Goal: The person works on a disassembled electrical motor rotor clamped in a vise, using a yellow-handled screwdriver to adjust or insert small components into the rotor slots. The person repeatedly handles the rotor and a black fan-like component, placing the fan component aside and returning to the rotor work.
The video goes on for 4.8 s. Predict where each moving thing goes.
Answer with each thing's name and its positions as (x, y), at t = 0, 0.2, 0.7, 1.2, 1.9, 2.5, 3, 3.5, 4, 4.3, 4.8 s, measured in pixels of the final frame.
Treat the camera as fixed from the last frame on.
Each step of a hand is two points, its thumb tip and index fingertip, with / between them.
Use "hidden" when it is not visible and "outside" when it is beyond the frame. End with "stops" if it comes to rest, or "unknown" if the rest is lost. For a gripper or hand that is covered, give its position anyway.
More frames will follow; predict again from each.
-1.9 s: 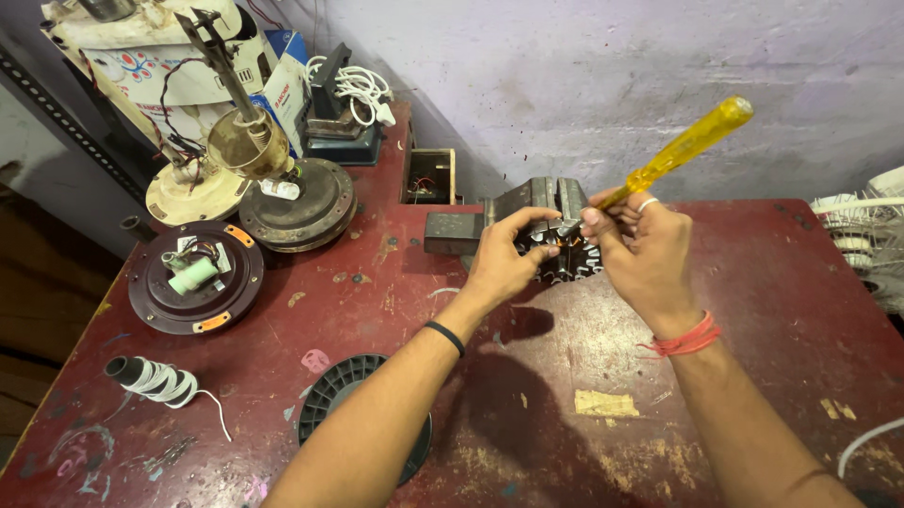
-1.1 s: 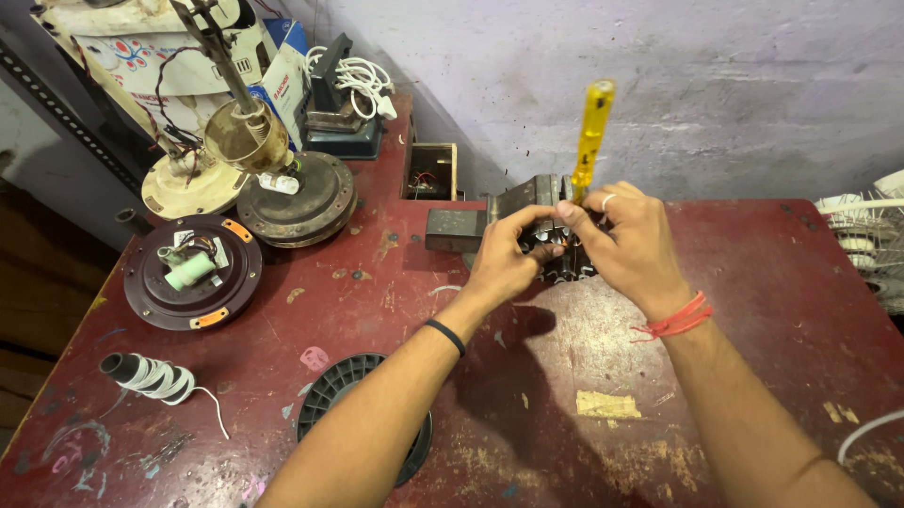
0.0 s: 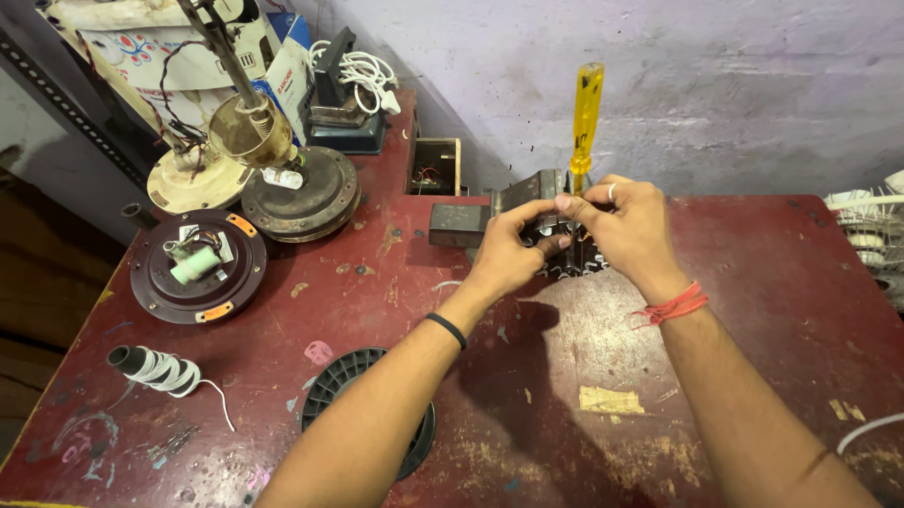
yellow-handled screwdriver: (581, 162) (578, 160) (735, 223) (661, 348) (771, 402) stops
black spool of copper wire: (356, 408) (356, 408) (356, 408) (356, 408) (356, 408) (403, 379) (383, 369) (375, 406) (361, 405) stops
thin copper wire strand: hidden hidden hidden hidden hidden hidden hidden (592, 467) (585, 401) (581, 360) (574, 289)
left hand: (570, 243)/(562, 206) (569, 241)/(560, 204) (540, 242)/(556, 197) (516, 230)/(535, 196) (481, 364)/(496, 259) (419, 452)/(386, 313) (341, 423)/(349, 305) (410, 453)/(374, 337) (468, 359)/(400, 254) (560, 223)/(569, 176) (575, 270)/(581, 247)
right hand: (561, 200)/(576, 202) (561, 199)/(574, 200) (667, 255)/(657, 274) (647, 360)/(663, 390) (590, 377)/(594, 375) (485, 455)/(460, 392) (572, 379)/(572, 387) (619, 469)/(622, 471) (638, 412)/(622, 375) (591, 279)/(601, 262) (574, 305)/(567, 299)

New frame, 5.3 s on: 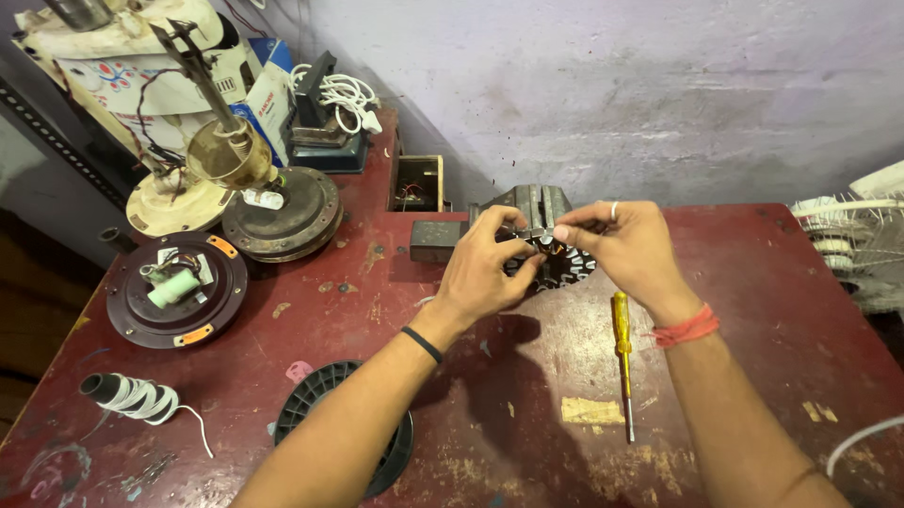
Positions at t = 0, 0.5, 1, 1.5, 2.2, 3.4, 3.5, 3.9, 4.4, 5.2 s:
thin copper wire strand: (545, 231) (540, 222) (537, 230) (539, 245) hidden (550, 321) (543, 349) hidden hidden (522, 319)
left hand: (538, 261)/(529, 254) (536, 255)/(520, 256) (554, 262)/(520, 277) (553, 296)/(534, 305) (571, 351)/(550, 359) (539, 260)/(532, 213) (543, 260)/(535, 212) (547, 255)/(537, 211) (512, 249)/(509, 225) (539, 292)/(547, 273)
right hand: (562, 232)/(562, 224) (547, 211)/(552, 204) (538, 216)/(541, 208) (535, 223)/(542, 211) (562, 214)/(557, 210) (556, 340)/(550, 346) (546, 362)/(541, 367) (503, 457)/(500, 458) (591, 368)/(600, 377) (529, 330)/(523, 324)

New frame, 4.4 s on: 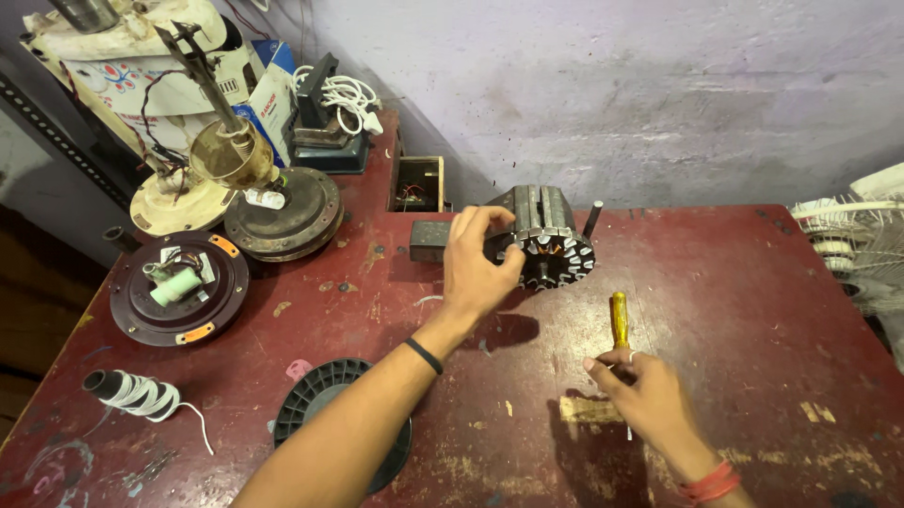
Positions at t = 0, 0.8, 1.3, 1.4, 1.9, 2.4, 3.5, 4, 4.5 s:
thin copper wire strand: hidden (520, 316) (553, 222) hidden hidden hidden hidden hidden (541, 293)
left hand: (509, 246)/(506, 222) (536, 288)/(544, 269) (544, 259)/(535, 243) (544, 255)/(530, 232) (528, 249)/(544, 213) (530, 259)/(552, 224) (534, 253)/(530, 221) (531, 254)/(529, 229) (524, 255)/(527, 232)
right hand: (589, 365)/(598, 374) (527, 326)/(521, 321) (565, 216)/(567, 211) (560, 214)/(564, 209) (560, 214)/(567, 196) (544, 278)/(547, 274) (545, 271)/(550, 260) (546, 263)/(544, 253) (563, 308)/(554, 296)

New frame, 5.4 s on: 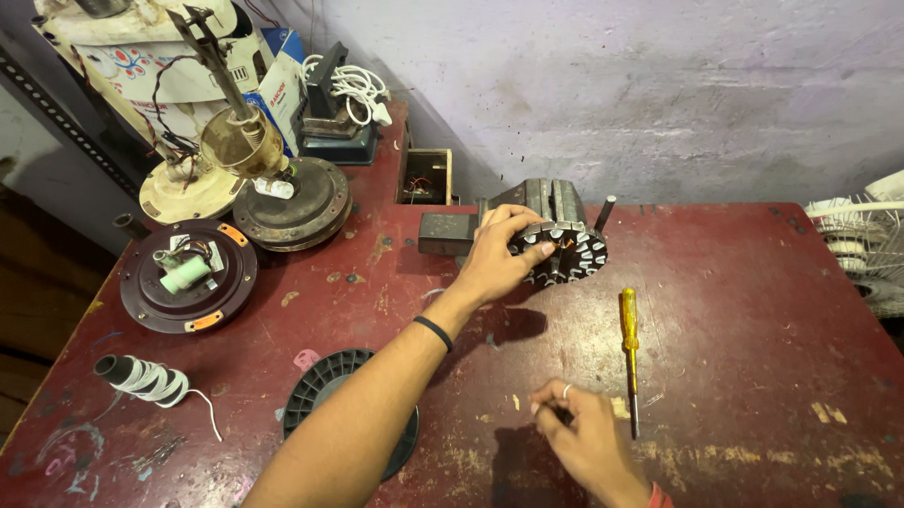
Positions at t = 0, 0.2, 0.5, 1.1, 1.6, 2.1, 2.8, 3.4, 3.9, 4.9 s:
yellow-handled screwdriver: (630, 351) (630, 351) (630, 351) (633, 317) (693, 216) (686, 222) (655, 184) (591, 158) (573, 155) (648, 306)
left hand: (552, 250)/(544, 226) (551, 250)/(546, 229) (553, 249)/(549, 221) (548, 246)/(553, 208) (552, 240)/(552, 204) (554, 240)/(551, 209) (552, 241)/(552, 212) (555, 245)/(556, 211) (552, 246)/(554, 210) (526, 251)/(547, 225)
right hand: (546, 411)/(533, 411) (539, 447)/(528, 448) (582, 389)/(575, 376) (630, 339)/(622, 334) (629, 218)/(629, 220) (626, 223)/(635, 225) (599, 204)/(620, 202) (569, 199)/(590, 196) (566, 196)/(569, 193) (629, 326)/(634, 339)

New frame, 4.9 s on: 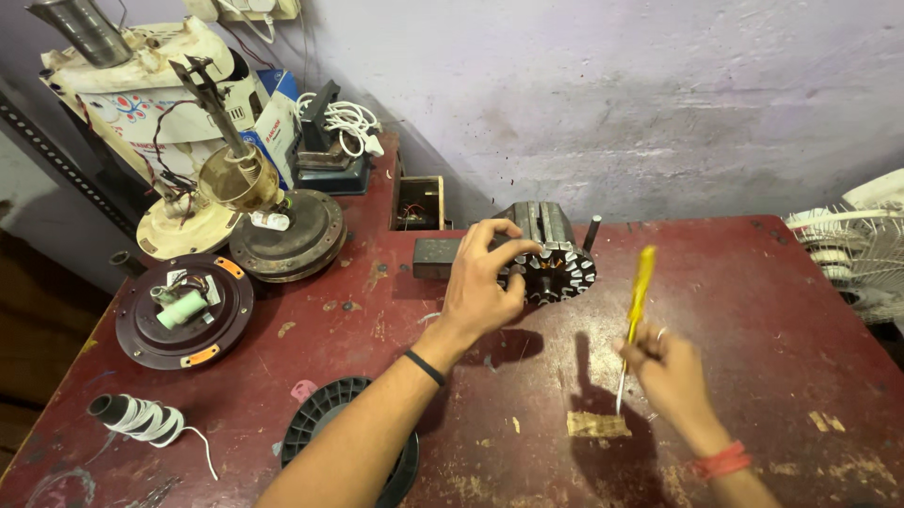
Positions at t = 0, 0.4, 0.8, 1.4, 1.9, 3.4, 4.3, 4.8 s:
yellow-handled screwdriver: (633, 325) (611, 369) (619, 387) stops
left hand: (515, 275)/(533, 250) (543, 304)/(554, 285) (551, 296)/(538, 284) (546, 277)/(530, 273) (546, 267)/(546, 237) (518, 263)/(527, 249) (546, 264)/(534, 245) (548, 265)/(536, 244)
right hand: (622, 343)/(629, 356) (605, 385)/(621, 398) (574, 318)/(563, 342) (564, 269)/(565, 270) (558, 233)/(562, 232) (542, 296)/(537, 309) (552, 373)/(551, 392) (514, 431)/(527, 453)

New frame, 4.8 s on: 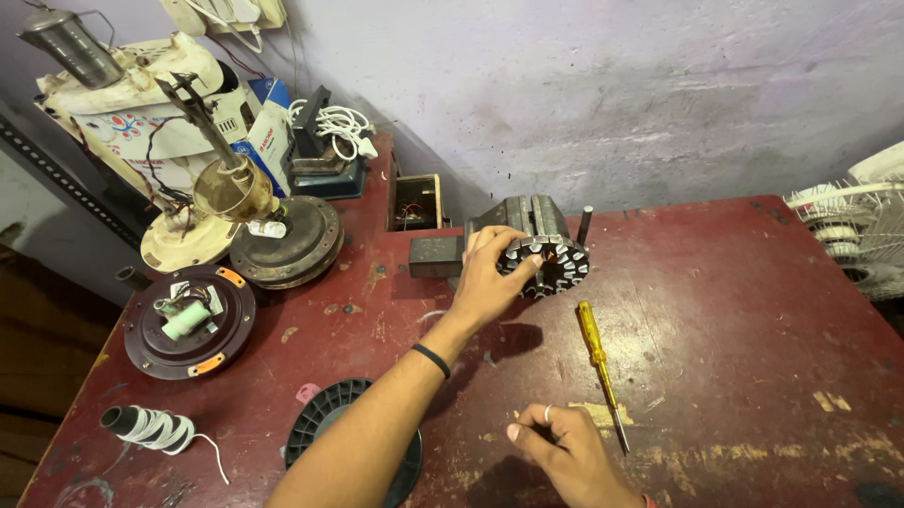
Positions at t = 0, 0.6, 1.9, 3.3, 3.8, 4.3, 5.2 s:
thin copper wire strand: hidden hidden (552, 270) (542, 321) (541, 326) (542, 359) hidden
left hand: (538, 261)/(526, 241) (535, 288)/(536, 274) (518, 268)/(524, 234) (524, 277)/(535, 238) (525, 275)/(527, 239) (520, 273)/(522, 237) (517, 269)/(515, 225)
right hand: (512, 430)/(525, 451) (532, 434)/(538, 453) (558, 272)/(553, 280) (563, 299)/(560, 310) (561, 300)/(561, 317) (549, 364)/(548, 378) (596, 397)/(623, 378)

